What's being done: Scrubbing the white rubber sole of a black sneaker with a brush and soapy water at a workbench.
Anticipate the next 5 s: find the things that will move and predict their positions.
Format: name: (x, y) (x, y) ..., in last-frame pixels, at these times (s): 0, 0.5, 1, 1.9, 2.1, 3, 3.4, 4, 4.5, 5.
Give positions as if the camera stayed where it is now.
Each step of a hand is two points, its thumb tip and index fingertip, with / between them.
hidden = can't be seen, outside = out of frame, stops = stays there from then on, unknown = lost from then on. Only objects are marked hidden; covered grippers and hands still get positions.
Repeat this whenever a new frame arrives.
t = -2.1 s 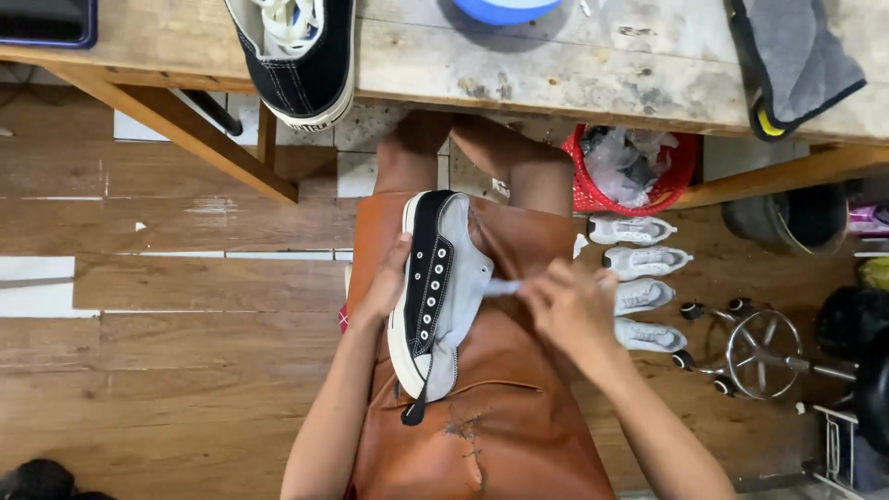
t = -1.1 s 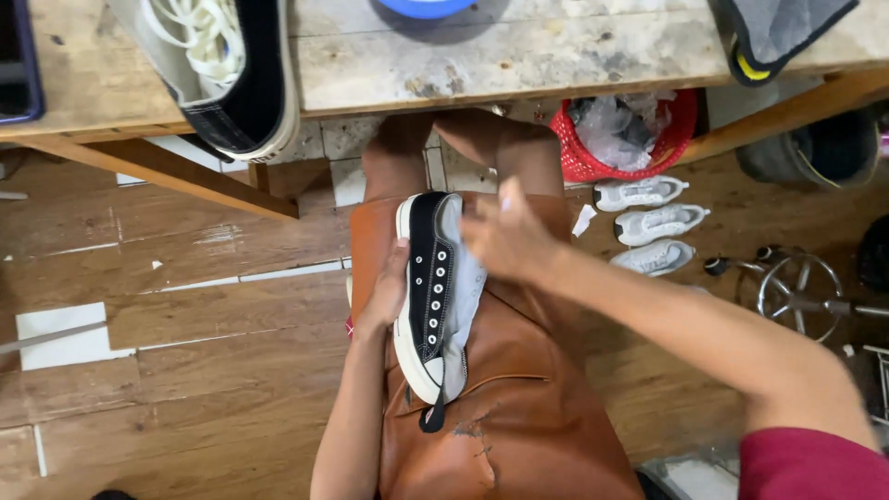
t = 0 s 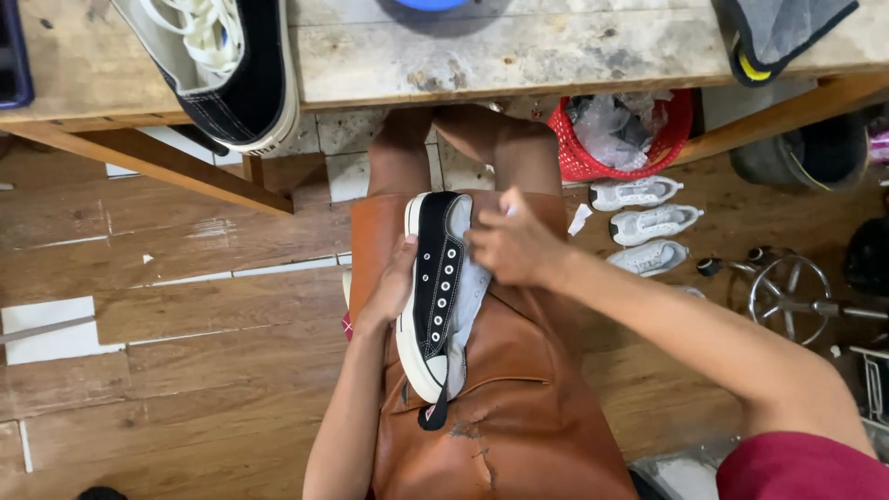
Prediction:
white toothbrush: (492, 231) (488, 254) (494, 224) (494, 210) (478, 239) (525, 254) (515, 276) (493, 201) (501, 191) (498, 201)
left hand: (416, 223)/(414, 223) (414, 228)/(414, 225) (419, 228)/(418, 227) (421, 226)/(416, 224) (421, 227)/(417, 225) (399, 242)/(407, 230) (395, 239)/(406, 234) (404, 234)/(407, 230) stops
right hand: (505, 194)/(505, 206) (503, 202)/(506, 215) (485, 218)/(489, 223) (487, 211)/(486, 226) (474, 292)/(474, 288) (507, 274)/(523, 275) (497, 290)/(512, 290) (480, 203)/(497, 200) (483, 201)/(498, 196) (481, 225)/(495, 216)

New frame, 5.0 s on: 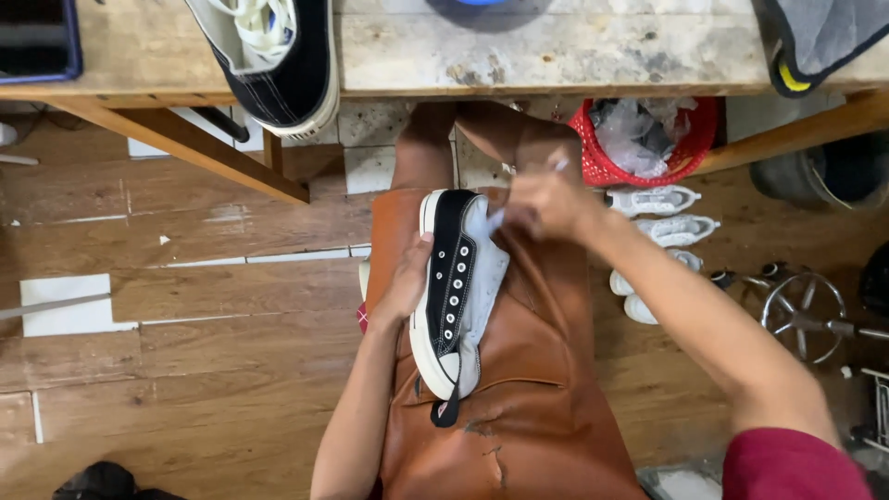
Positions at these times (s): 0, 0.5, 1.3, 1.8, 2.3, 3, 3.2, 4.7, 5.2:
white toothbrush: (518, 199) (513, 200) (513, 202) (500, 262) (529, 296) (539, 256) (530, 250) (506, 277) (499, 233)
right hand: (499, 221)/(514, 214) (498, 216)/(512, 211) (494, 231)/(514, 221) (523, 196)/(520, 224) (522, 300)/(522, 299) (518, 283)/(525, 291) (517, 241)/(521, 247) (504, 283)/(523, 280) (509, 199)/(512, 214)

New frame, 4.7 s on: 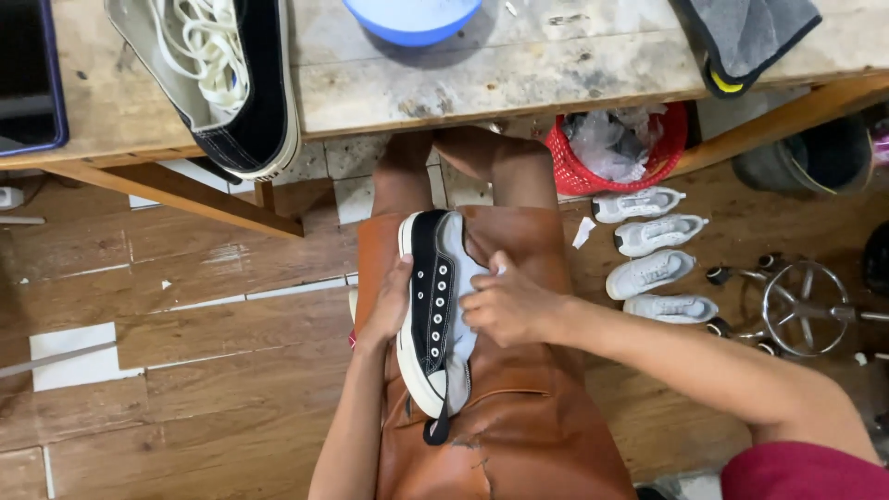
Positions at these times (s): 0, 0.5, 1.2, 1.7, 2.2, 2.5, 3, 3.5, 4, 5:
black canvas sneaker without laces: (436, 312) (437, 309) (440, 312) (433, 307) (435, 311) (419, 321) (408, 317) (409, 336) (414, 325) (415, 327)
white toothbrush: (486, 289) (476, 246) (517, 269) (524, 255) (579, 155) outside (577, 35) (468, 279) (484, 246) (491, 265)
left hand: (408, 240)/(409, 242) (413, 240)/(411, 240) (411, 241)/(415, 240) (403, 236)/(407, 238) (391, 257)/(419, 250) (383, 274)/(393, 251) (415, 306)/(363, 258) (417, 256)/(421, 232) (450, 262)/(448, 266) (451, 259)/(453, 264)
right hand: (485, 295)/(503, 290) (483, 213)/(486, 227) (495, 288)/(497, 283) (504, 285)/(515, 284) (558, 152)/(567, 144) outside (537, 36)/(548, 43) (464, 286)/(471, 287) (483, 266)/(494, 265) (477, 273)/(486, 272)

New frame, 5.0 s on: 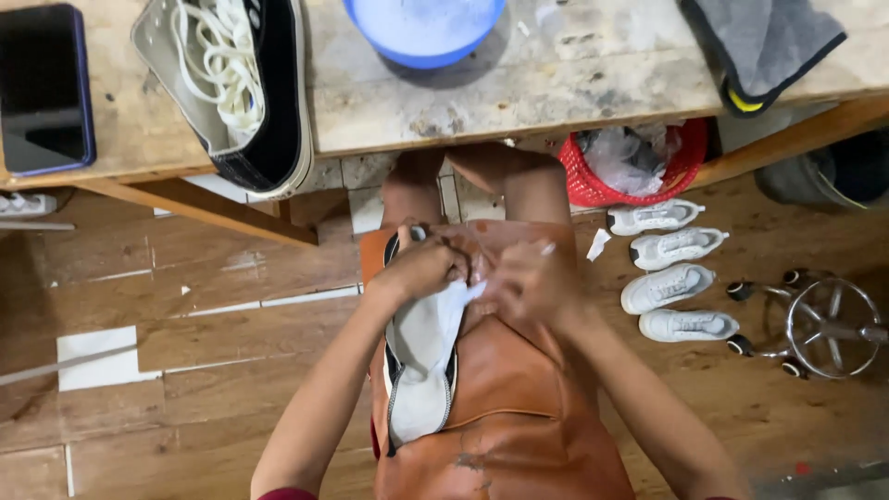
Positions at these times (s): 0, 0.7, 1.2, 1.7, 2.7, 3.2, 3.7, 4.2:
white toothbrush: (500, 278) (481, 311) (498, 269) (500, 251) (493, 292) (509, 254) (510, 266) (508, 282)
right hand: (486, 286)/(495, 285) (481, 311)/(493, 318) (485, 283)/(504, 283) (497, 276)/(512, 284) (486, 289)/(502, 294) (494, 269)/(503, 270) (496, 298)/(516, 296) (495, 302)/(503, 298)

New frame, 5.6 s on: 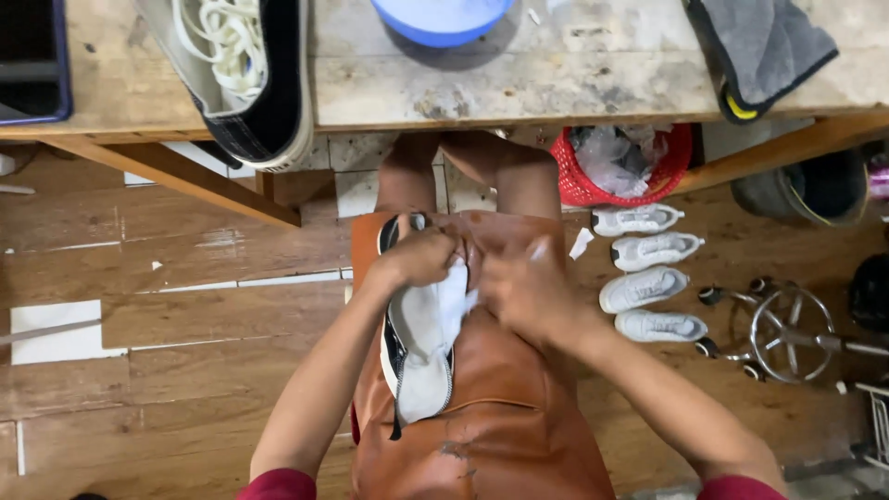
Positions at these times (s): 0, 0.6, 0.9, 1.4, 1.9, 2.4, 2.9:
white toothbrush: (496, 283) (488, 279) (495, 272) (502, 274) (487, 291) (481, 292) (479, 291)
right hand: (491, 291)/(493, 289) (481, 299)/(484, 298) (481, 291)/(489, 291) (484, 293)/(500, 295) (473, 307)/(482, 306) stops

